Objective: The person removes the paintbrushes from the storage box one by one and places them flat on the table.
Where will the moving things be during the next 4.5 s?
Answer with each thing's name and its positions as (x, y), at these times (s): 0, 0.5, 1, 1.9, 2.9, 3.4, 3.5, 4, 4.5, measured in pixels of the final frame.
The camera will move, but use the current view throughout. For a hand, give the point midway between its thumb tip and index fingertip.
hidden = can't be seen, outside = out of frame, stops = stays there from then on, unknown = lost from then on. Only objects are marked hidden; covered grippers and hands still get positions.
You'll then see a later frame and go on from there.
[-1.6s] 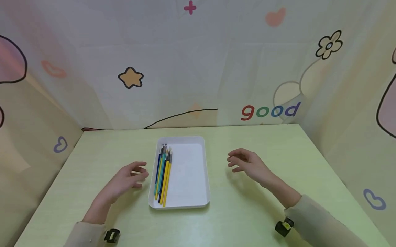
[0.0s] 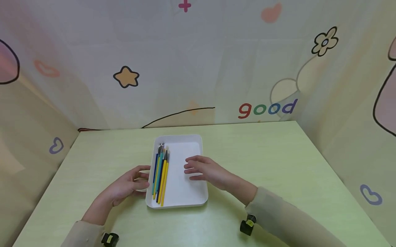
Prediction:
thick yellow paintbrush: (165, 178) (165, 178) (165, 178) (157, 177) (156, 176) (159, 174) (161, 173) (170, 171) (181, 169)
right hand: (190, 160) (182, 159) (176, 159) (164, 166) (161, 168) (164, 167) (165, 167) (174, 163) (184, 161)

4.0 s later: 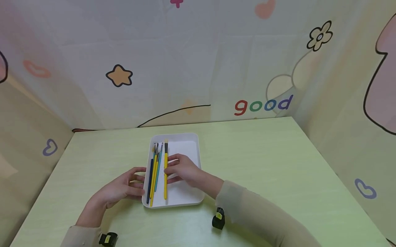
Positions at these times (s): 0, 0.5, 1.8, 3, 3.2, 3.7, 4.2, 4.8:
thick yellow paintbrush: (166, 170) (177, 168) (208, 165) (210, 169) stops
right hand: (170, 162) (180, 159) (209, 157) (212, 162) (211, 163) (211, 164) (211, 162) (203, 151)

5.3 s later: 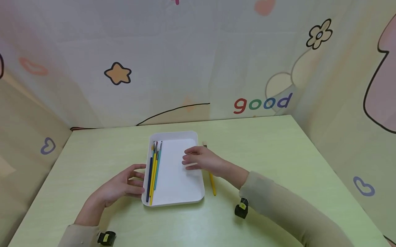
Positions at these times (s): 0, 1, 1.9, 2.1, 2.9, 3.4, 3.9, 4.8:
thin teal paintbrush: (158, 166) (158, 166) (156, 165) (154, 165) (151, 165) (152, 165) (154, 164) (166, 161)
right hand: (188, 153) (167, 163) (164, 163) (160, 165) (156, 163) (157, 163) (159, 163) (169, 159)

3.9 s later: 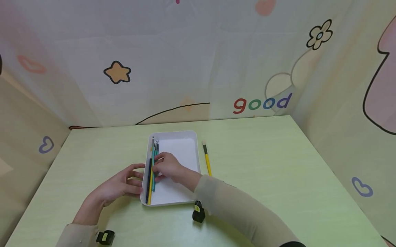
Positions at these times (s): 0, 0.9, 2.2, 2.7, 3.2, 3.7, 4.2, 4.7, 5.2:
thin teal paintbrush: (153, 163) (166, 161) (201, 157) (216, 159) (220, 162) (220, 164) (218, 166) stops
right hand: (158, 162) (168, 158) (202, 155) (216, 157) (220, 160) (222, 164) (220, 165) (219, 164) (216, 159)

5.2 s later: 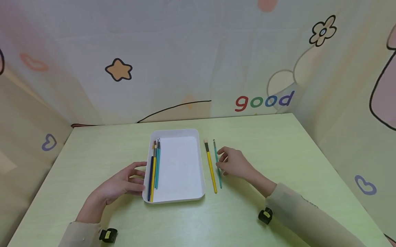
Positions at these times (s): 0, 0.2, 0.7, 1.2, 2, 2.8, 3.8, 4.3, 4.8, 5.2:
slim yellow paintbrush: (153, 173) (153, 173) (153, 173) (153, 173) (153, 173) (153, 172) (154, 172) (158, 172) (167, 167) (175, 163)
right hand: (218, 157) (211, 154) (189, 153) (174, 160) (163, 165) (159, 167) (157, 168) (162, 165) (170, 159) (178, 156)

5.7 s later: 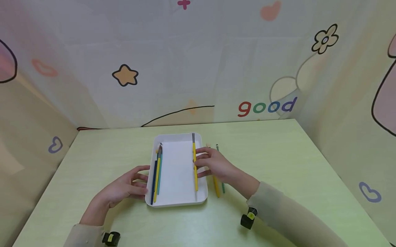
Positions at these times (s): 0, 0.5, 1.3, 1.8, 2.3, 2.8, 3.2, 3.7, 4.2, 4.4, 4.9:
slim yellow paintbrush: (195, 162) (210, 159) (229, 160) (231, 166) stops
right hand: (196, 154) (210, 153) (227, 153) (229, 159) (229, 162) (229, 162) (228, 162) (220, 155) (194, 159) (185, 163) (172, 166)

